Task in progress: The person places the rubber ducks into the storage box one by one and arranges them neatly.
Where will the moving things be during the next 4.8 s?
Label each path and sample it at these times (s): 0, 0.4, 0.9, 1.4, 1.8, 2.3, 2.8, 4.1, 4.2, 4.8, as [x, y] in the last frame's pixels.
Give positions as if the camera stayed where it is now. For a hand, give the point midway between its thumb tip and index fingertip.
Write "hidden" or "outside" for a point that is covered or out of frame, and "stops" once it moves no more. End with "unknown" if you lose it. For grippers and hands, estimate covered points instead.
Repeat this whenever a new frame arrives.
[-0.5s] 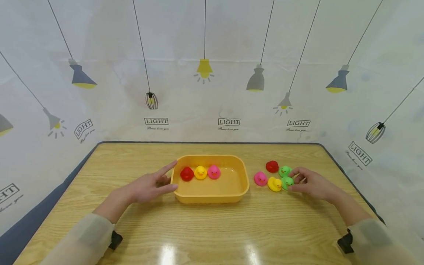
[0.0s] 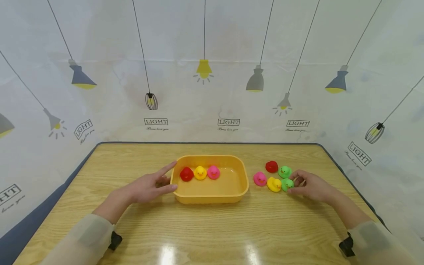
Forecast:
green rubber duck: [287, 185] [287, 185] [286, 174] [268, 165] [250, 161] [235, 162] [228, 166] [226, 172] stops
right hand: [285, 184] [285, 183] [285, 173] [268, 165] [251, 162] [235, 162] [229, 165] [226, 170] stops

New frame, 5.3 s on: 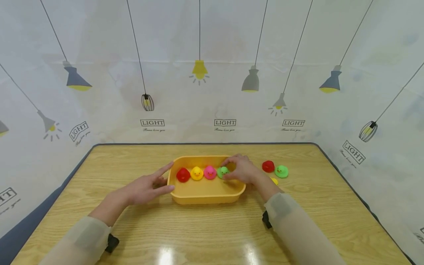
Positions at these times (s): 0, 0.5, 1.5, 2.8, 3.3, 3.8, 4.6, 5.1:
right hand: [222, 170] [221, 170] [251, 158] [286, 168] [280, 165] [278, 167] [281, 170] [280, 171]

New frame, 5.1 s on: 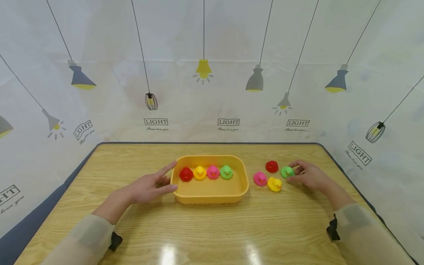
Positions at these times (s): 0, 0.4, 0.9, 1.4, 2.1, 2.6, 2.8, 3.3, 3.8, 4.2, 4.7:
green rubber duck: [287, 172] [286, 172] [283, 165] [258, 165] [216, 173] [193, 178] [187, 180] [185, 186] stops
right hand: [284, 172] [283, 171] [281, 165] [259, 166] [217, 174] [194, 178] [188, 180] [187, 184] stops

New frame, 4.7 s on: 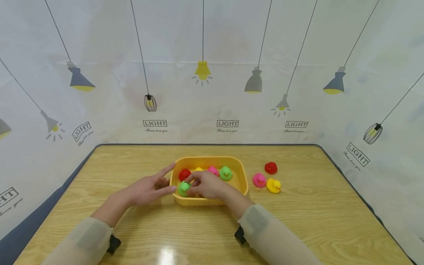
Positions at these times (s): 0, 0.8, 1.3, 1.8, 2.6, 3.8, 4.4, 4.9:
right hand: [188, 186] [188, 184] [202, 175] [240, 171] [281, 175] [272, 184] stops

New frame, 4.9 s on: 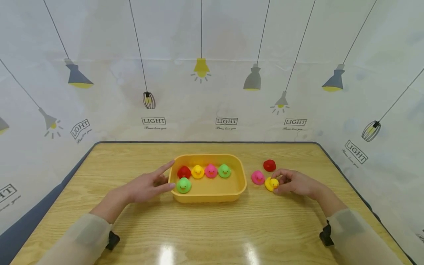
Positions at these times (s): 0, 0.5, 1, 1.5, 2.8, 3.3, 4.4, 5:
yellow rubber duck: [272, 184] [273, 183] [259, 176] [237, 171] [201, 182] [201, 186] [198, 185] [197, 185]
right hand: [270, 182] [272, 181] [259, 176] [239, 171] [203, 180] stops

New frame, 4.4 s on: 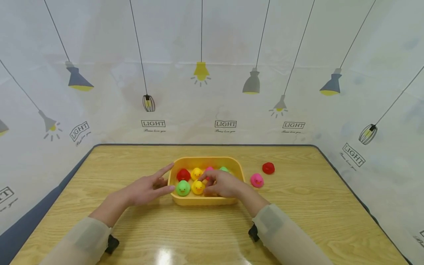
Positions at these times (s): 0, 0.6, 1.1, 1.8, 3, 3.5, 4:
right hand: [203, 185] [202, 185] [203, 182] [204, 172] [260, 163] [269, 175] [265, 179]

